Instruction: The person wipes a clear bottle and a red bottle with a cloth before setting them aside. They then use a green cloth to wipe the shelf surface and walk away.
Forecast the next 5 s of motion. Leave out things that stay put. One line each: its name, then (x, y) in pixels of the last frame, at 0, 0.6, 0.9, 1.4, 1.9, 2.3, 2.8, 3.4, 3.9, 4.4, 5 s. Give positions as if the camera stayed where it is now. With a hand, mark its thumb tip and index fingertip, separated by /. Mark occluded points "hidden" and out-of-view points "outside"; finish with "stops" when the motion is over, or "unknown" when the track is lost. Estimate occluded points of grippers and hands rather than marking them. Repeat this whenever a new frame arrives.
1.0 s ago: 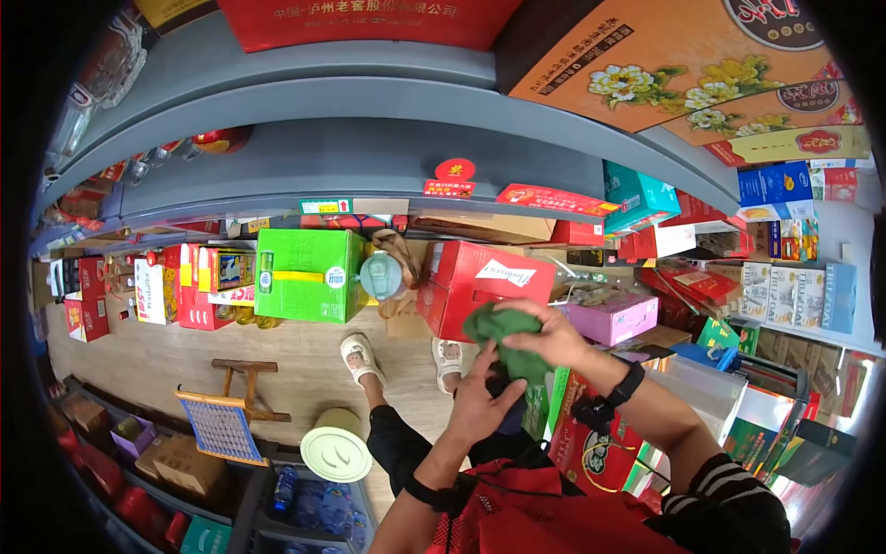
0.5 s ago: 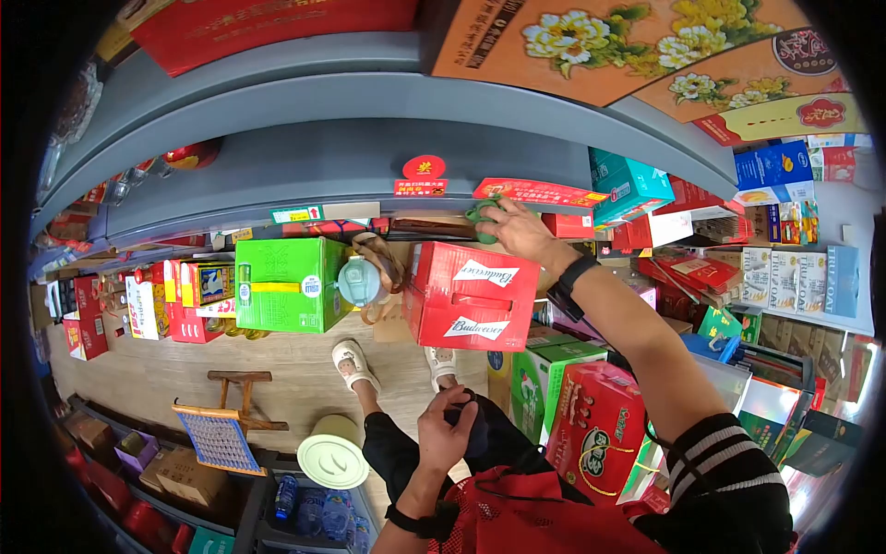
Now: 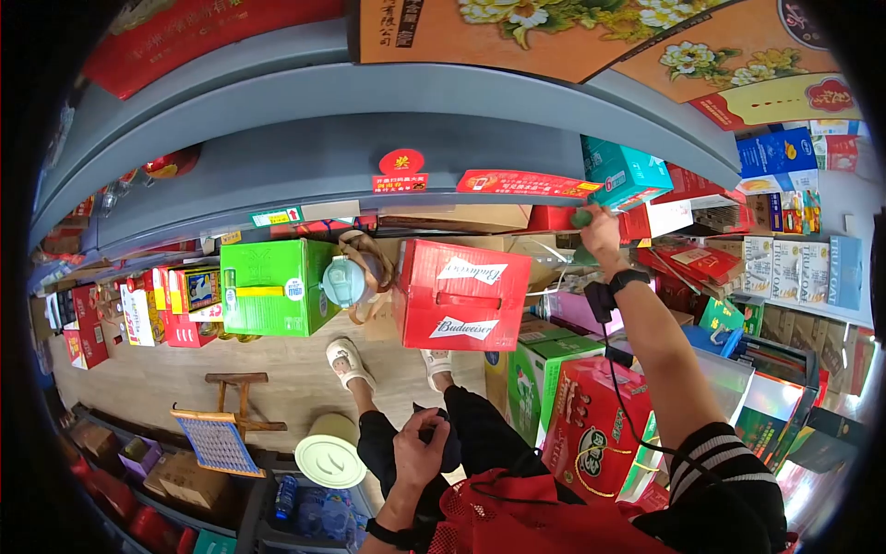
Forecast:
green cloth: (581, 217) (560, 211) (596, 244) (450, 416) (370, 414) (351, 434) (336, 332) hidden hidden hidden hidden
dark navy cloth: (438, 435) (420, 440) (411, 452) (371, 474) (274, 502) (222, 508) (260, 548) (224, 537) (147, 494) (104, 483) hidden
left hand: (446, 424)/(435, 411) (424, 430)/(416, 419) (415, 441)/(406, 432) (356, 475)/(357, 467) (258, 499)/(263, 485) (216, 514)/(217, 502) (249, 550)/(244, 535) (214, 537)/(214, 530) (138, 491)/(141, 486) (103, 485)/(102, 478) unknown
right hand: (582, 225)/(581, 210) (567, 218)/(556, 209) (603, 230)/(603, 221) (452, 374)/(435, 382) (349, 375)/(345, 382) (321, 396)/(328, 391) (305, 341)/(319, 322) (224, 396)/(235, 376) (144, 399)/(152, 385) (84, 388)/(90, 380) (68, 350)/(72, 335)

